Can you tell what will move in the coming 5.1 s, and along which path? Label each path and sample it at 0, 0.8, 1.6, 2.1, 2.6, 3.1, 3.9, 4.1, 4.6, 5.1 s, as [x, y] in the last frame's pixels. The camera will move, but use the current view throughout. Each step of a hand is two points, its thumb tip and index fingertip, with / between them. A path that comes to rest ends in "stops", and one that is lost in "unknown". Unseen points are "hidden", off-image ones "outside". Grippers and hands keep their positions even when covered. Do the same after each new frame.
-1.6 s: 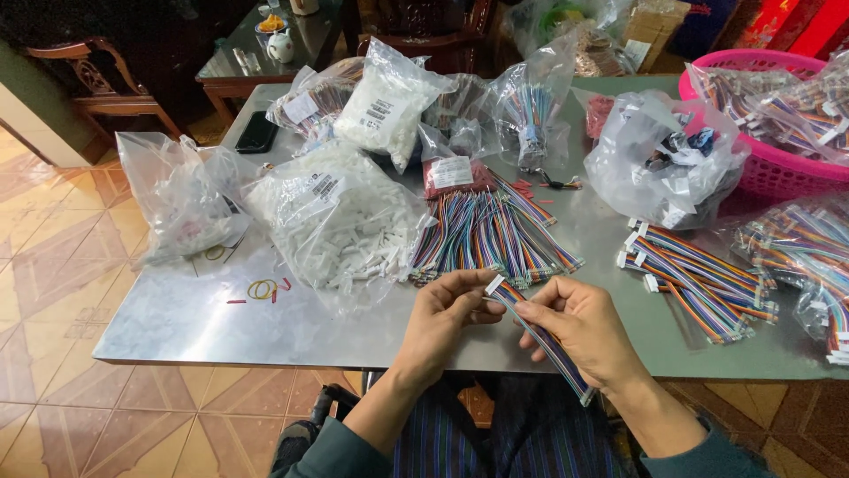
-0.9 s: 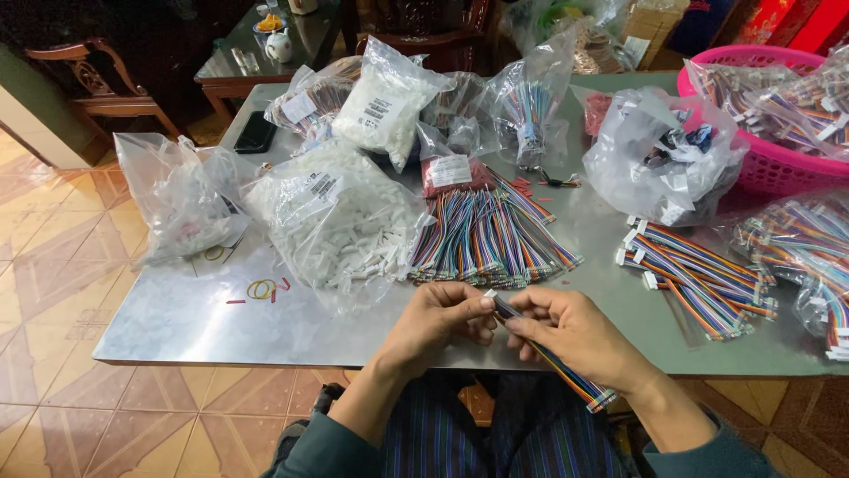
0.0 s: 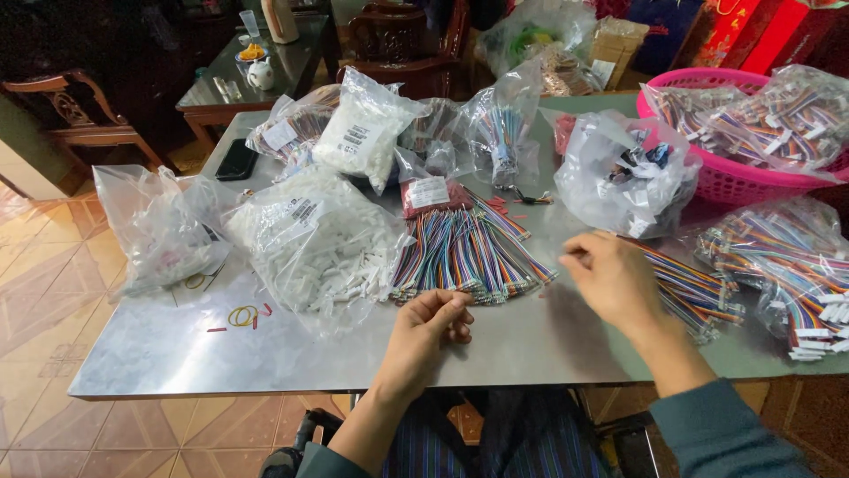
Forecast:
rainbow ribbon cable with white connectors: [606, 271] [623, 291] stops
rainbow ribbon cable with white connectors: hidden [480, 299] [476, 292] [487, 296] [486, 289] [501, 299] [504, 307] [504, 312] [501, 316] [500, 320]
left hand: [460, 300]/[471, 303] [486, 333]/[464, 315] [482, 329]/[481, 339] [478, 330]/[477, 335] [482, 333]/[479, 344] [486, 338]/[489, 347] [487, 352]/[481, 372] [483, 359]/[477, 378] stops
right hand: [563, 261]/[565, 256] [470, 310]/[493, 311] [476, 327]/[475, 329] [485, 324]/[483, 332] [482, 329]/[480, 333] [477, 331]/[469, 323] [476, 333]/[478, 341] [475, 342]/[471, 335] [475, 342]/[480, 344] [474, 337]/[478, 343]

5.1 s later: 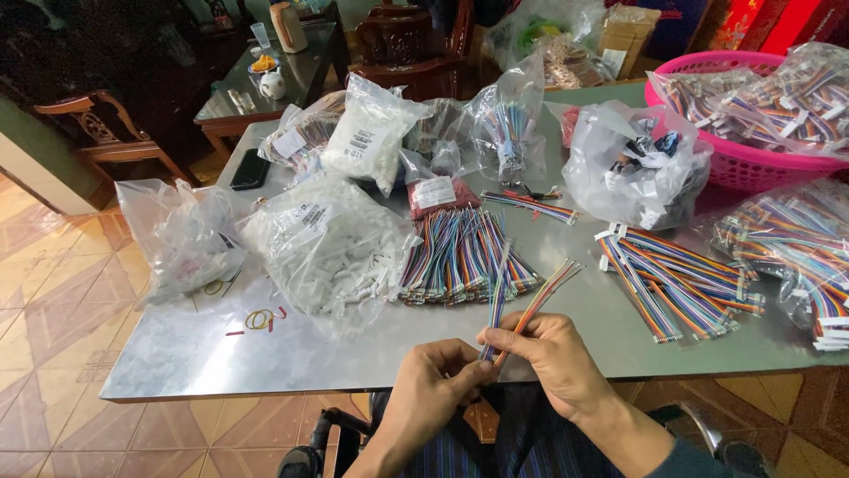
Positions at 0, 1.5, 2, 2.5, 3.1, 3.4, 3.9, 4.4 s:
rainbow ribbon cable with white connectors: [508, 319] [520, 393] [514, 365] [527, 359] [536, 351] stops
small white connector housing: hidden hidden hidden hidden [448, 300] [470, 305] [479, 309] [480, 312]
left hand: [491, 363]/[486, 379] [492, 327]/[484, 336] [468, 313]/[464, 326] [384, 287]/[378, 291] [452, 304]/[452, 295] [469, 303]/[471, 299] [472, 303]/[480, 298] [474, 305]/[481, 299]
right hand: [483, 336]/[486, 342] [483, 343]/[487, 357] [474, 326]/[478, 340] [488, 320]/[491, 332] [495, 319]/[498, 324] [495, 318]/[497, 325] stops

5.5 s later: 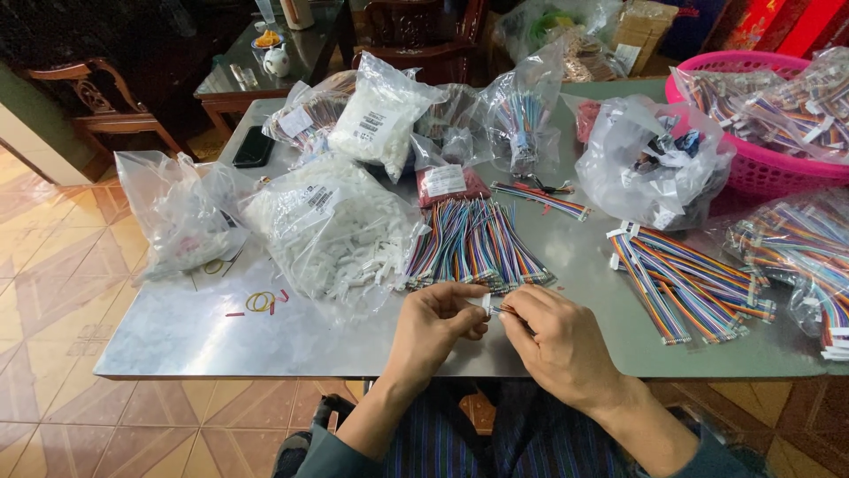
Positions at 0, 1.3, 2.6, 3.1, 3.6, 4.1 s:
left hand: [484, 311]/[489, 295] [486, 312]/[490, 292] [484, 311]/[488, 291] [484, 296]/[481, 316] stops
right hand: [505, 309]/[510, 321] [507, 303]/[520, 323] [497, 318]/[497, 326] [491, 313]/[490, 329] [495, 309]/[498, 320] [491, 314]/[499, 338]

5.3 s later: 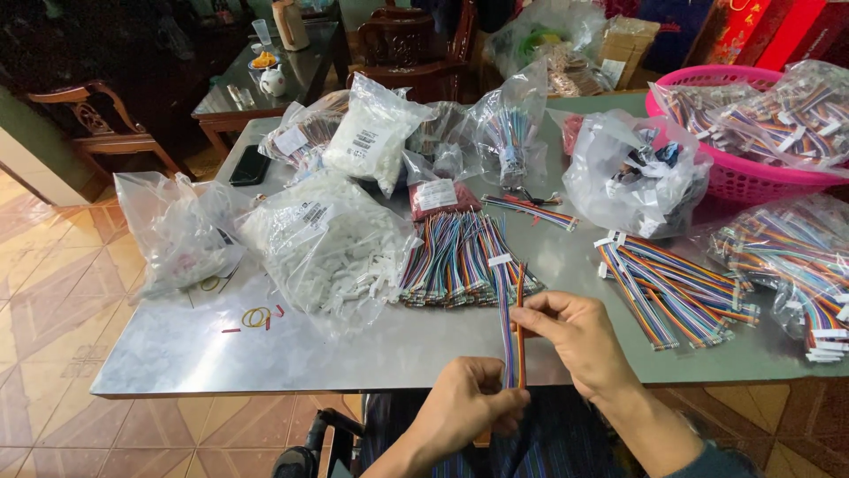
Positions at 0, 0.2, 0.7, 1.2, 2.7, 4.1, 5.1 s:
rainbow ribbon cable with white connectors: [512, 332] [527, 346] [519, 401] [533, 390] [548, 392] [543, 380] [549, 367]
small white connector housing: [500, 260] [521, 278] [504, 301] [486, 325] stops
left hand: [528, 393]/[522, 402] [541, 417]/[532, 426] [495, 323]/[487, 326] [493, 327]/[495, 321] [486, 321]/[489, 315] [488, 320]/[487, 315] [483, 321]/[476, 301]
right hand: [511, 313]/[513, 316] [526, 300]/[523, 298] [489, 336]/[496, 350] [499, 322]/[498, 333] [503, 324]/[509, 340] [499, 325]/[497, 339] [503, 336]/[502, 342]

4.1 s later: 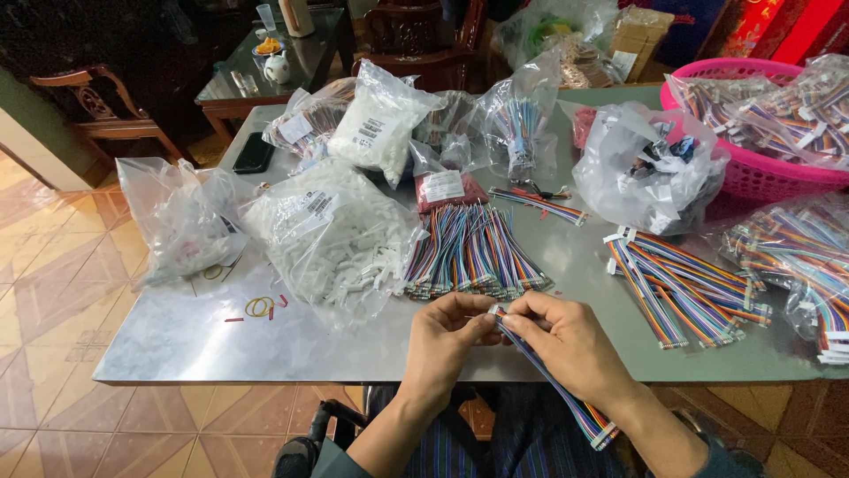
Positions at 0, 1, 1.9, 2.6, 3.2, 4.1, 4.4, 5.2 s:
rainbow ribbon cable with white connectors: [554, 378] [560, 364] [623, 287] stops
rainbow ribbon cable with one connector: [539, 202] [539, 202] [534, 200] [509, 270] [506, 290] [528, 304] [550, 322] [523, 369]
small white connector housing: [496, 311] [490, 314] [578, 243] stops
left hand: [495, 315]/[494, 309] [489, 315]/[483, 295] [487, 305]/[489, 306] [512, 334]/[505, 345] [499, 350]/[498, 361] [504, 359]/[499, 377] [526, 381]/[520, 389] [501, 317]/[498, 325]
right hand: [506, 320]/[504, 334] [509, 331]/[508, 337] [548, 224]/[565, 224] [503, 307]/[509, 322] [494, 336]/[488, 338] [496, 327]/[504, 335] [529, 296]/[531, 295] [495, 334]/[506, 352]

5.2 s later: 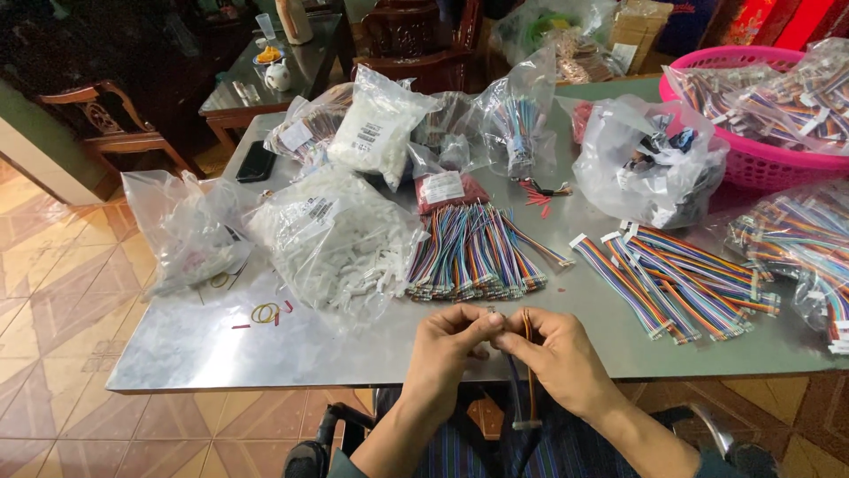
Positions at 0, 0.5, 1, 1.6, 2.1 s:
rainbow ribbon cable with one connector: [521, 368] [522, 382] [528, 363] [535, 353] [539, 352]
left hand: [500, 316]/[497, 325] [506, 324]/[493, 329] [491, 310]/[486, 324] [377, 283]/[373, 282] [388, 273]/[381, 276]
right hand: [495, 334]/[506, 351] [495, 340]/[505, 351] [496, 323]/[500, 341] [500, 320]/[497, 331] [502, 319]/[503, 332]

